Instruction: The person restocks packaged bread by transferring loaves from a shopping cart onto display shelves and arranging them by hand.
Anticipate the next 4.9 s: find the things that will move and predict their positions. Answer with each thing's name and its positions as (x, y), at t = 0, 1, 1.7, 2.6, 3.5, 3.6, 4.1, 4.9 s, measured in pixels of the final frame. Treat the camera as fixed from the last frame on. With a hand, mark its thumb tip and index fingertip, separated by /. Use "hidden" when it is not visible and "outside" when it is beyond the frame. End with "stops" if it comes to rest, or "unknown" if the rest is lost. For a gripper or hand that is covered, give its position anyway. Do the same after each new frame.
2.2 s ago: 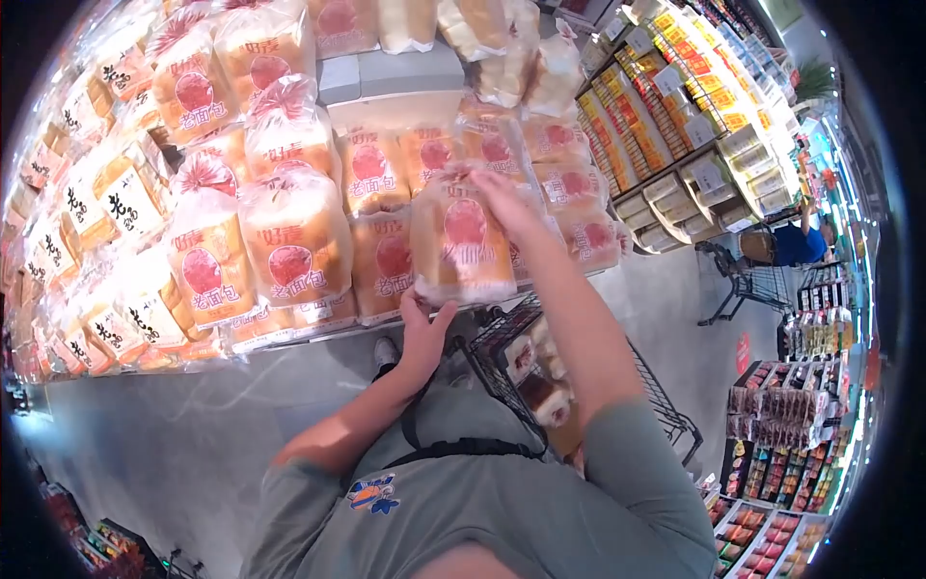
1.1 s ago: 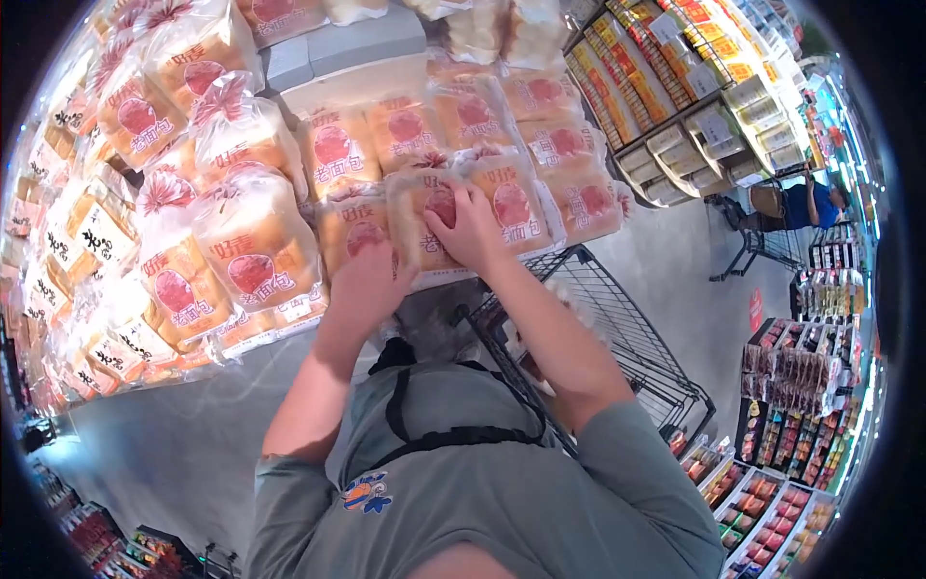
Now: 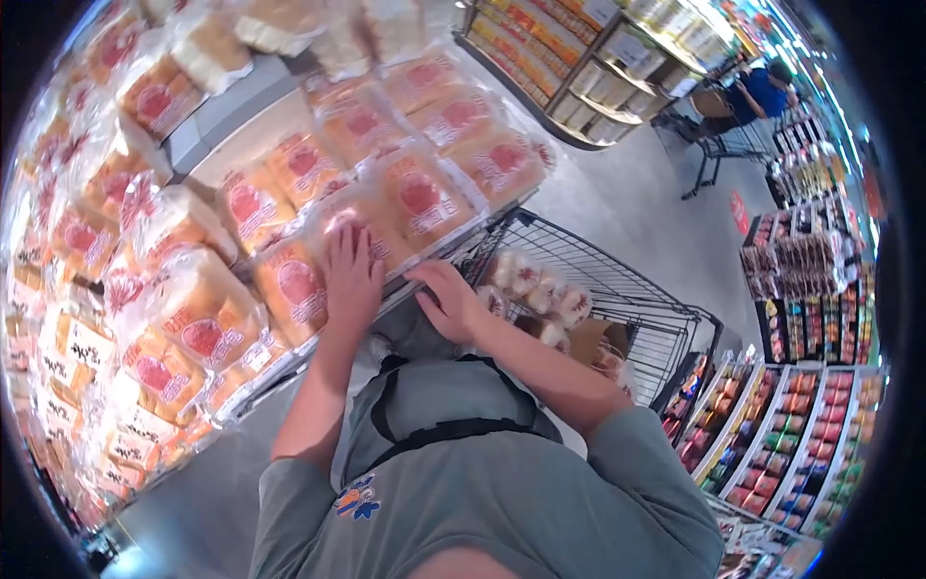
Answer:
black wire shopping cart: (586, 311) (585, 322) (586, 324) (588, 321) (577, 325) (576, 324) (573, 342) (568, 347)
left hand: (374, 260)/(361, 229) outside/(744, 578) outside/(674, 575) (391, 383)/(389, 382) (710, 556)/(732, 536) outside/(706, 566) outside outside
right hand: (425, 297)/(413, 276) (533, 367)/(531, 366) (533, 366)/(530, 364) (535, 367)/(534, 369) (523, 379)/(520, 379) (521, 382)/(520, 383) (519, 403)/(520, 401) (518, 423)/(520, 418)

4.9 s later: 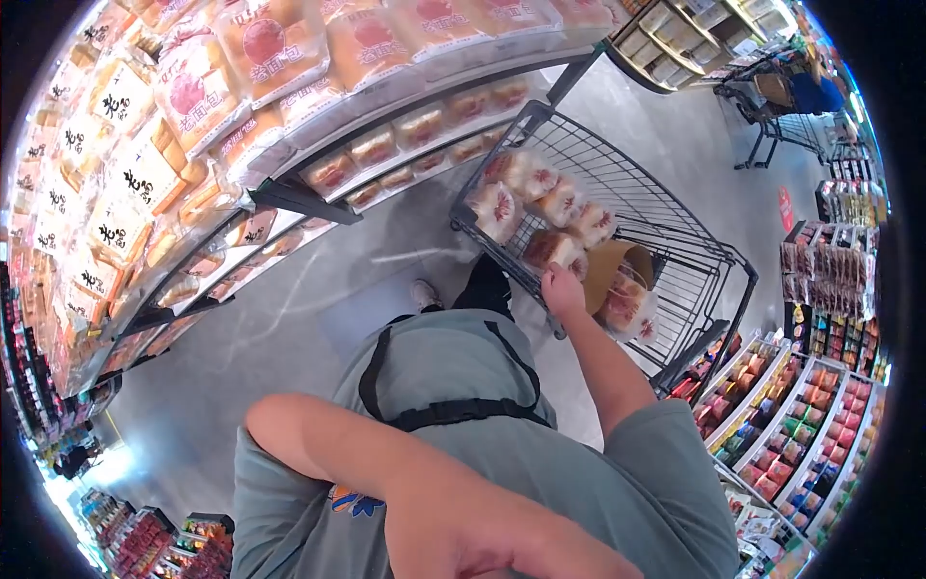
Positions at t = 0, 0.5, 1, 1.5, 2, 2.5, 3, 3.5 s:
bagged bread loaf with red label: (628, 305) (628, 305) (628, 305) (628, 305) (635, 295) (617, 299) (641, 287) (639, 127)
black wire shopping cart: (605, 243) (608, 235) (615, 218) (623, 211) stops
left hand: outside outside (467, 249)/(461, 250) (391, 271)/(389, 274) (440, 239)/(440, 240) (447, 225)/(446, 225) (451, 201)/(450, 202) (391, 188)/(390, 192)
right hand: (548, 274)/(550, 274) (551, 253)/(553, 256) (557, 236)/(558, 241) (558, 239)/(556, 242) (634, 232)/(636, 226) (646, 293)/(663, 284) (683, 274)/(692, 265) (693, 65)/(682, 43)

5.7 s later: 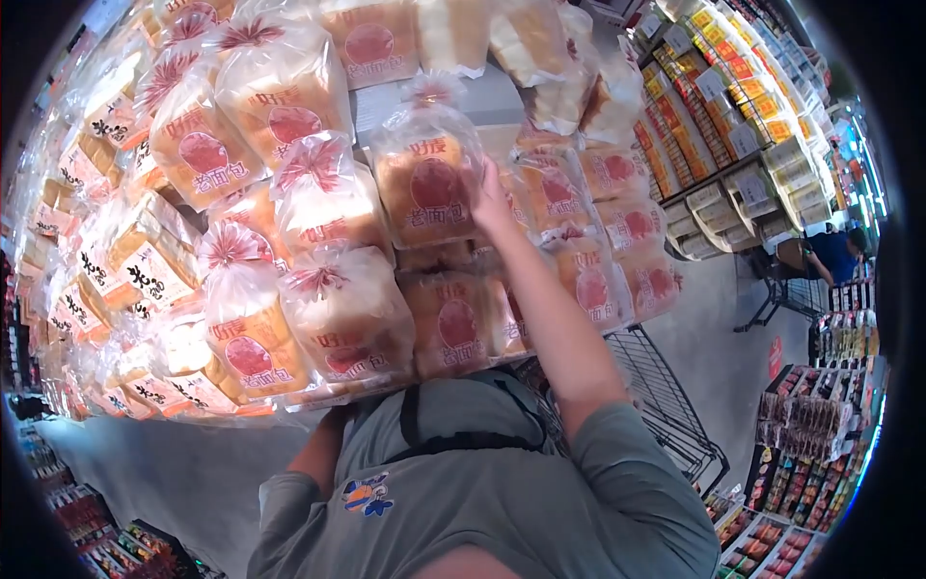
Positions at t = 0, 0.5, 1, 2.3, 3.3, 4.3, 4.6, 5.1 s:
bagged bread loaf with red label: (567, 393) (567, 393) (567, 393) (613, 428) (538, 180) (540, 165) (526, 167) (514, 169)
right hand: (465, 169)/(474, 158) (619, 332)/(629, 320) (600, 407)/(604, 403) (625, 435)/(622, 432) (602, 141)/(594, 140) (544, 180)/(552, 181) (513, 173)/(526, 161) (517, 138)/(547, 118)

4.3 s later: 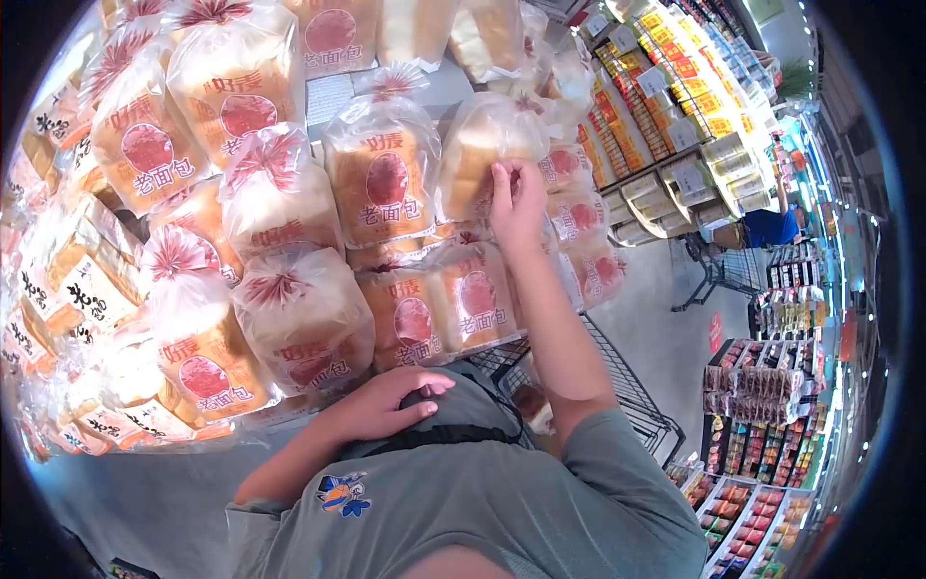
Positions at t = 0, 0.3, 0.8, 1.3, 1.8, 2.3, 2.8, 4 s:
bagged bread loaf with red label: (488, 156) (473, 159) (460, 160) (468, 166) stops
bagged bread loaf with red label: (539, 410) (539, 410) (539, 410) (539, 410) (539, 410) (539, 410) (537, 410) (578, 414)
left hand: (436, 411)/(449, 387) (435, 411)/(449, 387) (439, 413)/(453, 391) (462, 440)/(473, 418) (535, 466)/(539, 452) (538, 438)/(539, 424) (466, 427)/(468, 417) (454, 428)/(457, 419)
right hand: (494, 171)/(501, 172) (462, 164)/(475, 153) (467, 129)/(497, 111) (617, 217)/(610, 203) (652, 377)/(649, 372) (611, 394)/(610, 389) (546, 414)/(550, 413) (593, 428)/(600, 425)

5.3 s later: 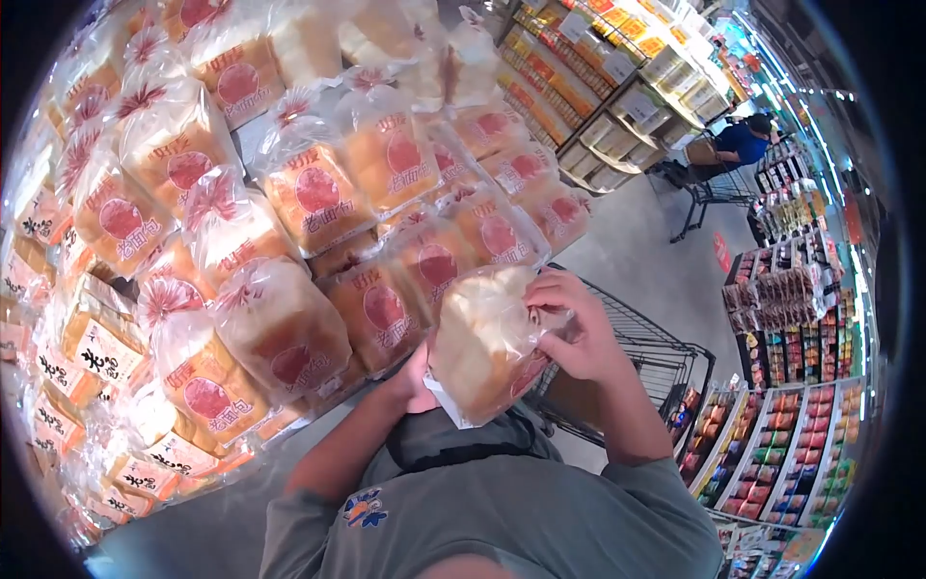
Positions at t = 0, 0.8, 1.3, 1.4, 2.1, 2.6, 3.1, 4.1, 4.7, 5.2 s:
bagged bread loaf with red label: (489, 345) (474, 109) (437, 100) (437, 101) (444, 109) stops
bagged bread loaf with red label: hidden hidden hidden hidden hidden hidden (599, 404) (586, 398) (594, 399) (627, 412)
brown paper bag: (576, 398) (576, 398) (576, 398) (576, 398) (576, 398) (576, 398) (591, 386) stops
left hand: (437, 325)/(481, 329) (443, 283)/(463, 286) (419, 283)/(438, 278) (423, 285)/(441, 281) (478, 361)/(490, 359) (429, 403)/(430, 399) (447, 436)/(443, 435) (459, 465)/(458, 461) (477, 462)/(473, 456) (500, 444)/(493, 440)
right hand: (535, 344)/(533, 304) (483, 82)/(482, 72) (419, 71)/(418, 64) (425, 71)/(429, 58) (600, 230)/(605, 217) (663, 372)/(663, 369) (622, 394)/(620, 397) (580, 395)/(582, 392) (590, 399)/(595, 393) (636, 416)/(639, 407)

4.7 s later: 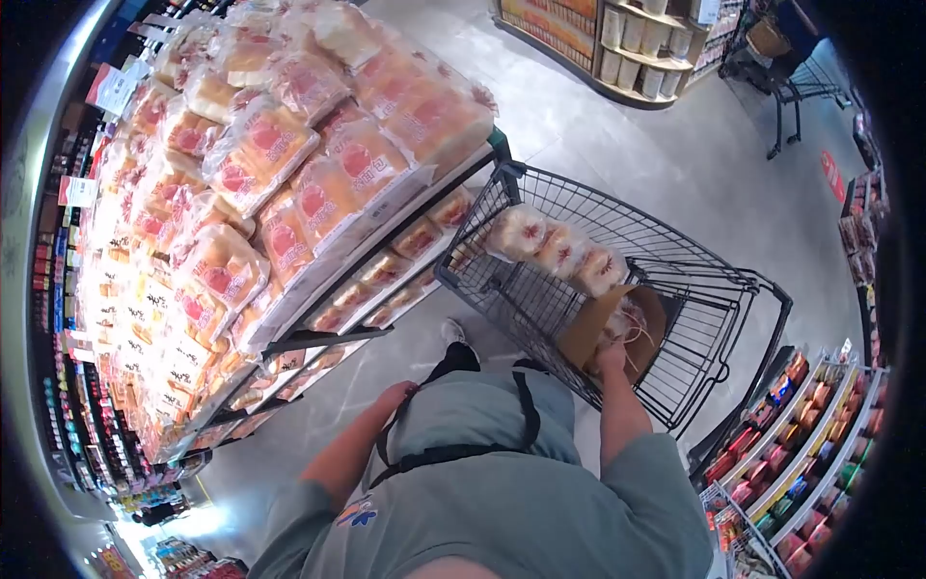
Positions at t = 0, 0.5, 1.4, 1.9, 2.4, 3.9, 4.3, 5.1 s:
bagged bread loaf with red label: (608, 347) (613, 368) (640, 368) (394, 317) (236, 285) (171, 132) (189, 139) (191, 138)
left hand: (413, 394)/(418, 389) (442, 379)/(443, 375) (425, 375)/(425, 372) (396, 322)/(429, 322) (240, 311)/(280, 295) (216, 150)/(209, 150) (211, 152)/(202, 149) (208, 165)/(214, 150)
right hand: (601, 347)/(615, 340) (631, 378)/(638, 364) (676, 376)/(686, 362) (430, 359)/(406, 307) (188, 304)/(171, 278) (156, 121)/(152, 118) (170, 140)/(165, 139) (238, 123)/(235, 109)

